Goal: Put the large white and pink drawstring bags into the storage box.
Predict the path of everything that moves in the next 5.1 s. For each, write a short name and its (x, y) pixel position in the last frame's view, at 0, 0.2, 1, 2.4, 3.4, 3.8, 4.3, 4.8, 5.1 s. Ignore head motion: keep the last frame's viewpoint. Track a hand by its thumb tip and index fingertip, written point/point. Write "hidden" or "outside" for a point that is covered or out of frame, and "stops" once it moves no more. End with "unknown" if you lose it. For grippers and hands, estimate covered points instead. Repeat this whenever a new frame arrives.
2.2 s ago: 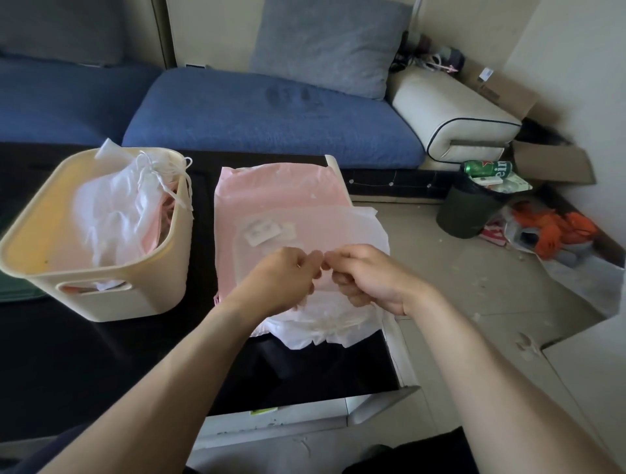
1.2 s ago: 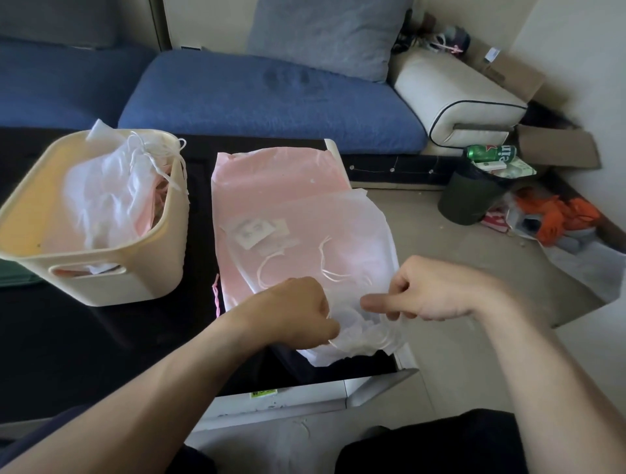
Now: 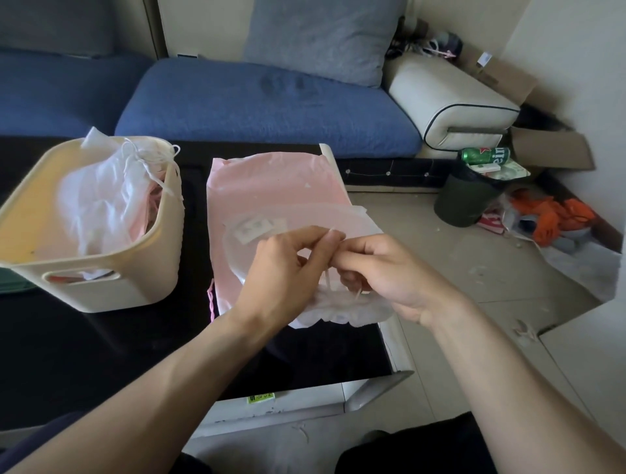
large translucent white drawstring bag: (311, 256) (312, 254) (317, 253) (308, 229) (308, 237) (319, 242) (323, 244) (311, 242) (309, 245)
left hand: (336, 229)/(351, 243) (340, 243)/(339, 266) (335, 269)/(347, 250) (323, 244)/(328, 261) (321, 248)/(311, 260) (301, 238)/(289, 254) (315, 224)/(315, 259) (344, 278)/(347, 293) (347, 276)/(352, 300)
right hand: (327, 258)/(329, 278) (334, 254)/(320, 274) (343, 237)/(336, 262) (324, 256)/(324, 277) (336, 244)/(341, 256) (374, 252)/(388, 265) (346, 277)/(353, 287) (336, 267)/(349, 283) (334, 254)/(339, 268)

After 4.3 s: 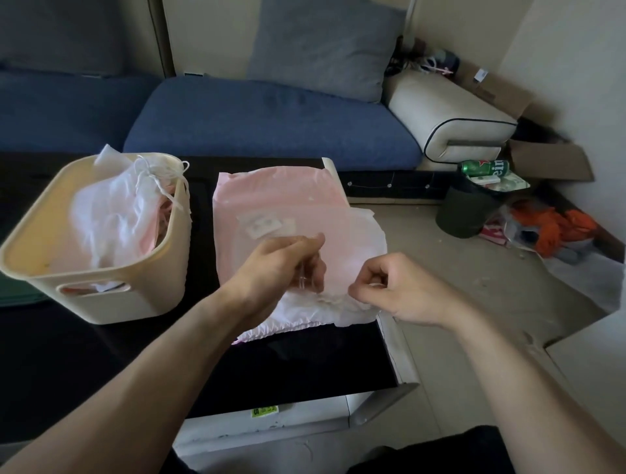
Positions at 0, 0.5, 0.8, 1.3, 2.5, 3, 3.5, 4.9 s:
large translucent white drawstring bag: (328, 256) (316, 254) (313, 257) (316, 256) (321, 263) (320, 264) (317, 266) (323, 271)
left hand: (320, 237)/(320, 271) (348, 289)/(351, 304) (352, 287)/(356, 311) (339, 276)/(346, 299) (357, 285)/(353, 313) (350, 283)/(347, 306) (337, 283)/(344, 295) (332, 249)/(332, 263)
right hand: (350, 288)/(357, 298) (341, 278)/(353, 294) (338, 266)/(343, 279) (341, 296)/(350, 294) (361, 282)/(353, 280) (336, 307)/(355, 298) (330, 295)/(345, 296) (332, 285)/(339, 287)

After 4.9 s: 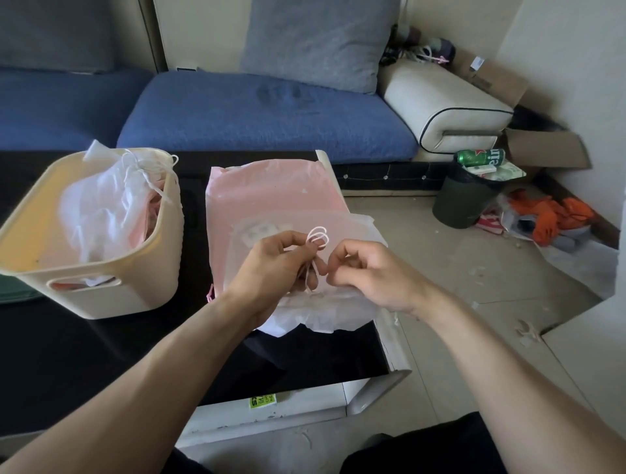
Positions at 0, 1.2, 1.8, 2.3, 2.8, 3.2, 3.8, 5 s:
large translucent white drawstring bag: (313, 262) (315, 259) (310, 258) (316, 262) (321, 256) (327, 263) (321, 264) (316, 270)
left hand: (322, 240)/(322, 254) (322, 258)/(317, 262) (317, 255)/(308, 270) (302, 260)/(300, 272) (306, 252)/(316, 259) (313, 247)/(321, 249) (318, 256)/(311, 270) (303, 225)/(287, 247)
right hand: (322, 275)/(330, 277) (327, 270)/(329, 286) (318, 274)/(328, 279) (346, 340)/(359, 346) (341, 297)/(349, 311) (359, 282)/(359, 294) (363, 284)/(362, 300) (364, 257)/(354, 274)

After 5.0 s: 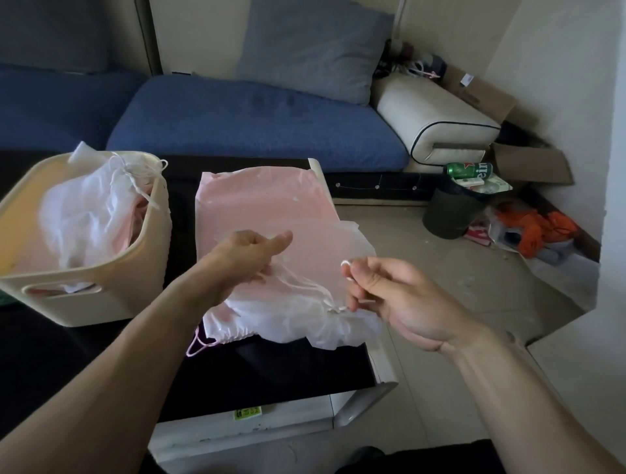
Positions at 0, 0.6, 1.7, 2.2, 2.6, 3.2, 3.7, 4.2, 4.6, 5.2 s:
large translucent white drawstring bag: (303, 279) (284, 267) (295, 268) (294, 240) (263, 236) (150, 102) (81, 150) (103, 201) (125, 222) (136, 243)
left hand: (292, 233)/(276, 255) (254, 227)/(239, 256) (313, 301)/(313, 259) (293, 253)/(295, 248) (249, 211)/(245, 201) (96, 181)/(69, 90) (125, 249)/(105, 164) (132, 271)/(117, 190) (134, 274)/(102, 192) (85, 277)/(110, 190)
right hand: (351, 267)/(342, 284) (338, 256)/(352, 279) (338, 268)/(365, 263) (351, 209)/(348, 231) (283, 239)/(284, 234) (165, 132)/(170, 136) (131, 182)/(155, 180) (127, 216)/(117, 182) (105, 226)/(126, 215) (120, 232)/(133, 218)

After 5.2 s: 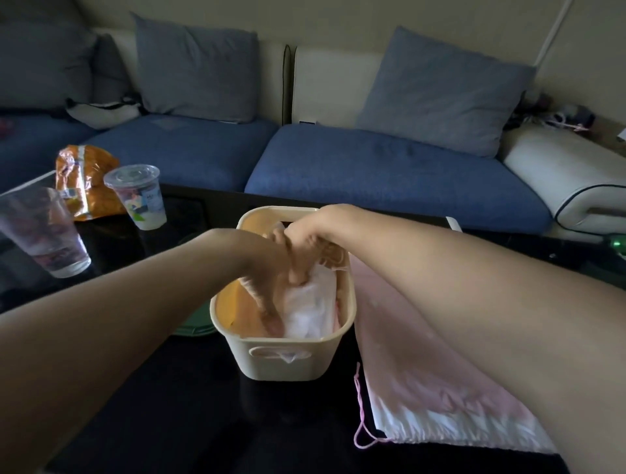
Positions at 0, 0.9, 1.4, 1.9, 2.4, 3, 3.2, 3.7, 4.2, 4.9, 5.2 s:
large translucent white drawstring bag: (305, 298) (298, 295) (298, 280) (303, 282) (304, 280) (320, 274) stops
large pink drawstring bag: (416, 357) (416, 357) (416, 357) (416, 357) (416, 357) (416, 357) (416, 357) (502, 310) (527, 311) (533, 326) (532, 325)
left hand: (278, 334)/(291, 243) (283, 335)/(288, 255) (315, 275)/(317, 213) (330, 299)/(309, 253) (318, 283)/(299, 266) (452, 387)/(430, 369) (454, 467)/(417, 386) (433, 333)/(422, 346) (431, 325)/(410, 336) (433, 336)/(428, 341) (425, 326)/(403, 344)
right hand: (297, 287)/(300, 270) (315, 307)/(295, 256) (361, 245)/(357, 198) (338, 232)/(336, 242) (344, 283)/(369, 303) (494, 393)/(504, 394) (500, 471)/(490, 416) (531, 391)/(515, 369) (576, 391)/(587, 389) (573, 409)/(568, 401) (606, 389)/(602, 400)

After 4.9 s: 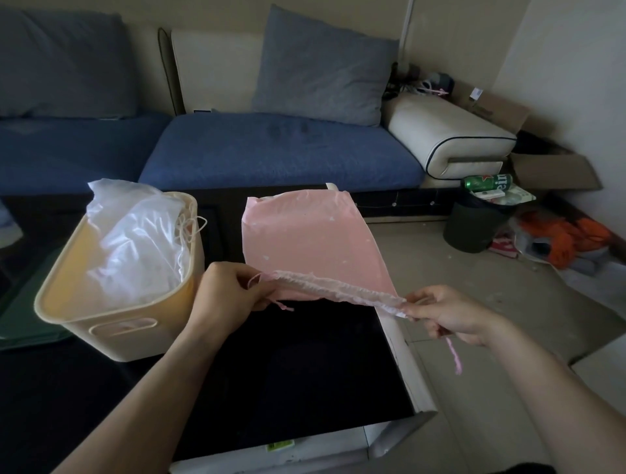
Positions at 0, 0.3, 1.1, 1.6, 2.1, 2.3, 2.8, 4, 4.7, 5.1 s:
large pink drawstring bag: (313, 249) (313, 248) (320, 238) (332, 258) (337, 253) (337, 253) (345, 259) (340, 264) (344, 276) (349, 271)
left hand: (276, 281)/(272, 286) (272, 275)/(258, 295) (247, 259)/(260, 270) (260, 294)/(251, 321) (256, 235)/(257, 245) (247, 241)/(228, 268) (265, 264)/(257, 289) (342, 298)/(313, 324) (322, 321)/(292, 328) (330, 283)/(332, 294)
right hand: (400, 311)/(400, 307) (420, 290)/(419, 299) (488, 261)/(487, 257) (464, 267)/(461, 265) (446, 295)/(435, 298) (440, 297)/(435, 312) (453, 277)/(472, 304) (372, 233)/(384, 253) (386, 242)/(385, 234) (380, 320)/(410, 336)

